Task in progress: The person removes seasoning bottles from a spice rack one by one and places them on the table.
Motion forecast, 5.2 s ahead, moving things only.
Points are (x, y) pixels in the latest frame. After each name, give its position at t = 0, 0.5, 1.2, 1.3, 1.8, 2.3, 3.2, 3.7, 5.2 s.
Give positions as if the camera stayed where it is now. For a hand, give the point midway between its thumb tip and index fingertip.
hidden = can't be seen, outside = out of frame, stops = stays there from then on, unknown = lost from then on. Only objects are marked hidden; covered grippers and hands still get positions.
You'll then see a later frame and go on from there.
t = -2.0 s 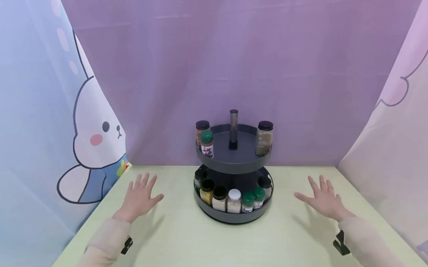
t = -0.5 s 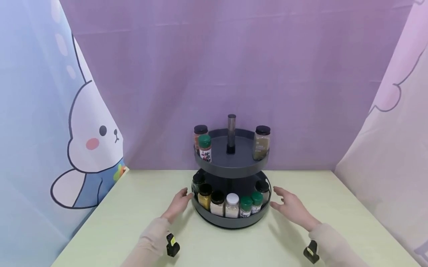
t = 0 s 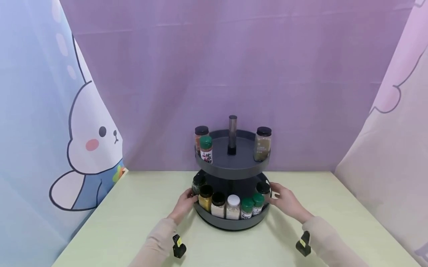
black-lidded jar of gray seasoning: (263, 193) (264, 192) (263, 193) (263, 192) (262, 192) (263, 191) (264, 187) (267, 184) (277, 180)
right hand: (266, 190) (262, 191) (259, 195) (259, 195) (259, 194) (258, 192) (260, 187) (262, 184) (275, 178)

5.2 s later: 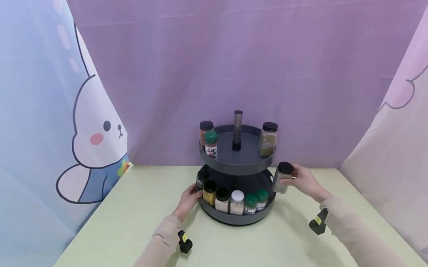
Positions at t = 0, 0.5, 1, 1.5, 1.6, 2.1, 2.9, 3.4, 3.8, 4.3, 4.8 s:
black-lidded jar of gray seasoning: (282, 177) (289, 179) (299, 182) (302, 184) (303, 185) (306, 187) (309, 193) (311, 194) stops
right hand: (280, 175) (286, 176) (295, 179) (300, 182) (300, 182) (304, 186) (308, 191) (310, 192) stops

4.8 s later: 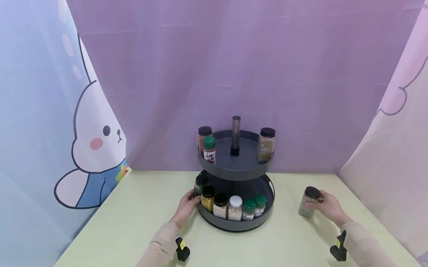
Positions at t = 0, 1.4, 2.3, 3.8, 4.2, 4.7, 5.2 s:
right hand: (308, 199) (308, 199) (306, 187) (259, 197) (255, 200) stops

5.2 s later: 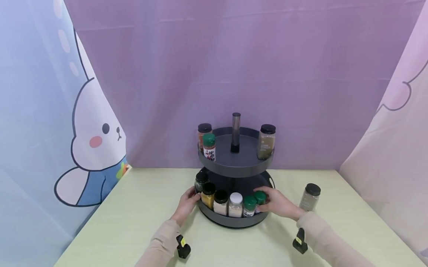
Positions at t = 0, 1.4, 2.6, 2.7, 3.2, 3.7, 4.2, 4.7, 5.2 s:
small green-capped seasoning bottle: (259, 202) (261, 200) (274, 191) (278, 192) (288, 195) (298, 202) (305, 210) (312, 213) (316, 213)
right hand: (253, 200) (256, 197) (270, 186) (273, 186) (284, 189) (292, 196) (301, 204) (308, 207) (312, 208)

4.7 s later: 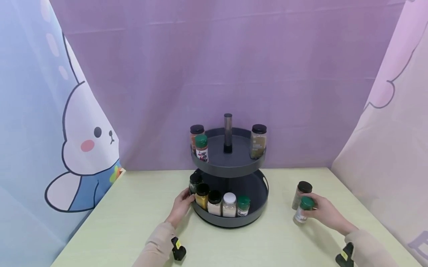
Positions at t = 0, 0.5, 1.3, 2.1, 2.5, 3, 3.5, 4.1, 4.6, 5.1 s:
right hand: (300, 204) (304, 205) (306, 206) (306, 206) (307, 206) (307, 202) (306, 195) (293, 186) (275, 183) (257, 187)

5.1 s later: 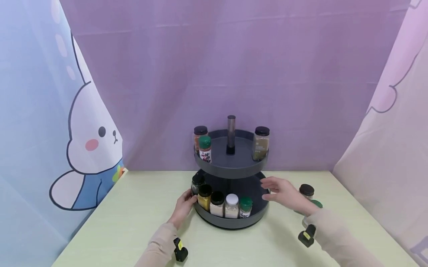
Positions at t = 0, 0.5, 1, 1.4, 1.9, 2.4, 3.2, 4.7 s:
small green-capped seasoning bottle: (245, 208) (245, 208) (246, 208) (246, 207) (246, 207) (245, 207) (248, 204) (278, 197)
right hand: (260, 189) (246, 198) (242, 204) (240, 207) (240, 212) (240, 212) (243, 208) (273, 200)

